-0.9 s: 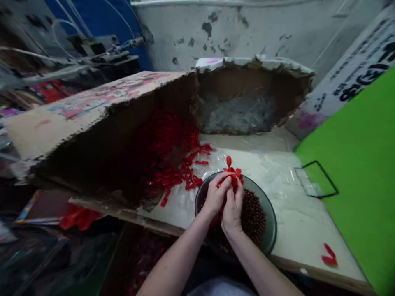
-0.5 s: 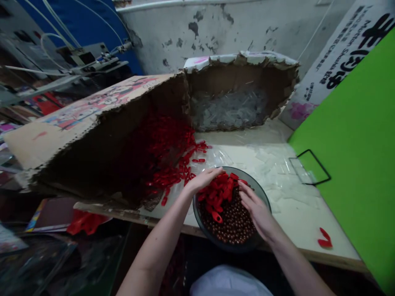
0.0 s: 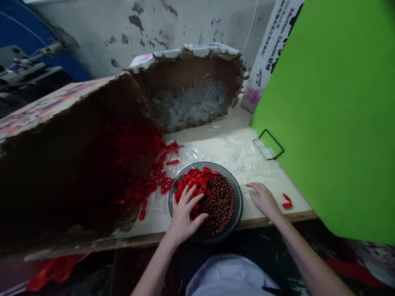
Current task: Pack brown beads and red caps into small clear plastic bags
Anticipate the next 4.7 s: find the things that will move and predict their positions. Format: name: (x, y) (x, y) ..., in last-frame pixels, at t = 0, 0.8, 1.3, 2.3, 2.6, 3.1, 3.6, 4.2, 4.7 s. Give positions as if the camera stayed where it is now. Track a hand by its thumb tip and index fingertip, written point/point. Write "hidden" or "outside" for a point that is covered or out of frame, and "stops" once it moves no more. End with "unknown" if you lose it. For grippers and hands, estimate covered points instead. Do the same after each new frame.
bunch of red caps: (194, 181) (171, 204) stops
small clear plastic case: (246, 189) (232, 184) (222, 187) (197, 196) (199, 205) (197, 214) (185, 198) (186, 200) (200, 209)
red plastic cap: hidden hidden hidden hidden hidden hidden hidden (211, 191) (205, 199)
left hand: (203, 214)/(202, 196) (190, 202)/(194, 194) (192, 201)/(195, 192) (198, 204)/(197, 190) (196, 208)/(200, 198) (197, 216)/(199, 207) (189, 209)/(187, 194) (190, 209)/(189, 195) (197, 209)/(201, 203)
right hand: (251, 192)/(246, 185) (235, 188)/(233, 180) (213, 202)/(210, 206) (201, 198)/(195, 182) (205, 207)/(200, 193) (208, 216)/(207, 209) (210, 195)/(207, 191) (213, 190)/(210, 187) (203, 196)/(200, 187)

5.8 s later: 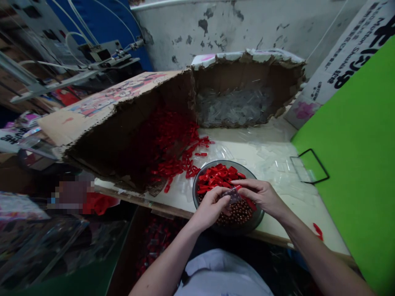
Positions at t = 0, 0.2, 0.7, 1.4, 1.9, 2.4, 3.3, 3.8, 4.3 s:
small clear plastic case: (233, 196) (231, 197) (228, 196) (228, 198) (236, 210) (232, 206) (227, 193) (222, 197) hidden
red plastic cap: (238, 189) (237, 190) (233, 188) (232, 188) (246, 207) (241, 208) (240, 191) (235, 196) hidden
left hand: (232, 197)/(235, 193) (233, 197)/(236, 194) (228, 194)/(229, 192) (231, 194)/(231, 193) (243, 209)/(242, 209) (243, 209)/(239, 214) (234, 199)/(233, 184) (225, 207)/(221, 181) (141, 229)/(128, 227)
right hand: (238, 189)/(231, 183) (237, 191)/(231, 184) (232, 187)/(225, 182) (238, 184)/(229, 180) (245, 167)/(222, 167) (247, 173)/(230, 174) (240, 201)/(239, 180) (232, 204)/(229, 185) (268, 191)/(269, 186)

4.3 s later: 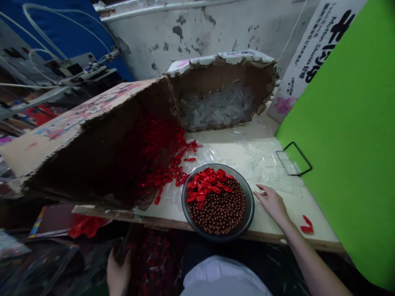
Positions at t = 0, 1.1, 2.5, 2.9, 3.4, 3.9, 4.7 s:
small clear plastic case: hidden (232, 202) (223, 196) (215, 194) (205, 193) (208, 200) (208, 200)
red plastic cap: hidden hidden hidden hidden (221, 188) (216, 190) (213, 196)
left hand: (132, 249)/(118, 248) (204, 205)/(210, 194) (203, 203)/(207, 191) (218, 204)/(214, 186) (205, 200)/(204, 190) (209, 200)/(210, 195) (208, 201)/(212, 196)
right hand: (257, 191)/(257, 185) (238, 201)/(233, 200) (227, 198)/(223, 190) (220, 192)/(218, 187) (224, 191)/(223, 187) (223, 199)/(216, 183) (226, 205)/(212, 193)

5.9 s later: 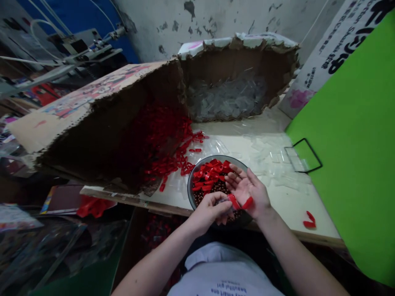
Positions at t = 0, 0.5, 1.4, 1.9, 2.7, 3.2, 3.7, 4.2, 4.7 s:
small clear plastic case: (226, 208) (234, 212) (149, 210) hidden hidden hidden hidden hidden hidden
red plastic cap: (234, 201) (245, 212) (153, 203) (124, 238) hidden hidden hidden hidden hidden
small clear plastic case: hidden hidden hidden (259, 173) (233, 190) (229, 192) (225, 193) (224, 189) (217, 193)
left hand: (234, 201)/(232, 206) (246, 213)/(244, 218) (155, 207)/(152, 207) (130, 236)/(128, 244) (199, 197)/(202, 187) (209, 196)/(216, 184) (214, 194)/(219, 181) (225, 197)/(226, 182) (218, 201)/(221, 186)
right hand: (244, 168)/(229, 166) (243, 172)/(225, 172) (272, 178)/(272, 179) (267, 181)/(262, 175) (236, 192)/(233, 188) (226, 194)/(223, 196) (227, 195)/(224, 189) (235, 190)/(227, 181) (235, 196)/(234, 193)

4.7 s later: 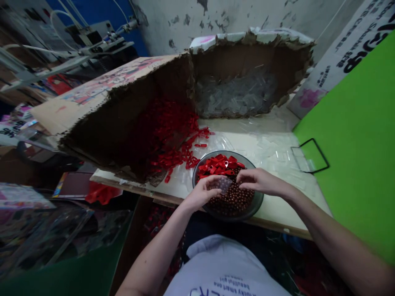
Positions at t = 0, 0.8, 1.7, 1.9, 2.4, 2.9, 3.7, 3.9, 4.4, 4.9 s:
small clear plastic case: (223, 185) (216, 176) (231, 185) (232, 185) (229, 185) (225, 186) (234, 201) (235, 203) (190, 184) hidden
red plastic cap: hidden (235, 172) (241, 179) (237, 181) (237, 183) (232, 186) (243, 196) (242, 198) (197, 183) hidden
left hand: (224, 192)/(227, 178) (215, 177)/(218, 170) (229, 184)/(233, 177) (232, 187)/(236, 179) (231, 186)/(236, 182) (230, 187)/(230, 187) (239, 190)/(234, 193) (238, 191)/(234, 198) (193, 185)/(192, 184) (152, 206)/(145, 202)
right hand: (240, 188)/(239, 187) (236, 176)/(233, 164) (243, 178)/(237, 171) (238, 184)/(234, 175) (236, 188)/(237, 181) (232, 190)/(233, 185) (226, 169)/(222, 172) (234, 166)/(224, 170) (264, 160)/(255, 160) (264, 171)/(261, 167)

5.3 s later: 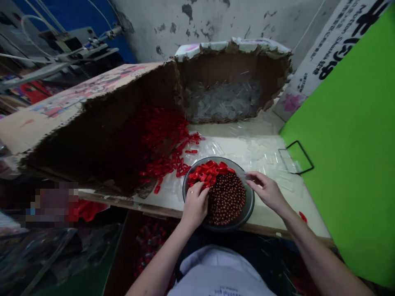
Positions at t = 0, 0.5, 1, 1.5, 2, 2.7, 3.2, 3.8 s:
small clear plastic case: (249, 177) (237, 184) (224, 192) (221, 182) (218, 188) (188, 190) (200, 192) (209, 193)
red plastic cap: hidden hidden hidden hidden hidden (212, 180) (225, 179) (214, 187)
left hand: (206, 197)/(211, 188) (204, 196)/(210, 184) (214, 200)/(218, 185) (222, 191)/(220, 178) (221, 199)/(220, 183) (187, 193)/(187, 190) (201, 193)/(201, 191) (210, 194)/(213, 188)
right hand: (248, 181)/(245, 176) (225, 192)/(221, 196) (226, 196)/(224, 189) (233, 182)/(228, 175) unknown

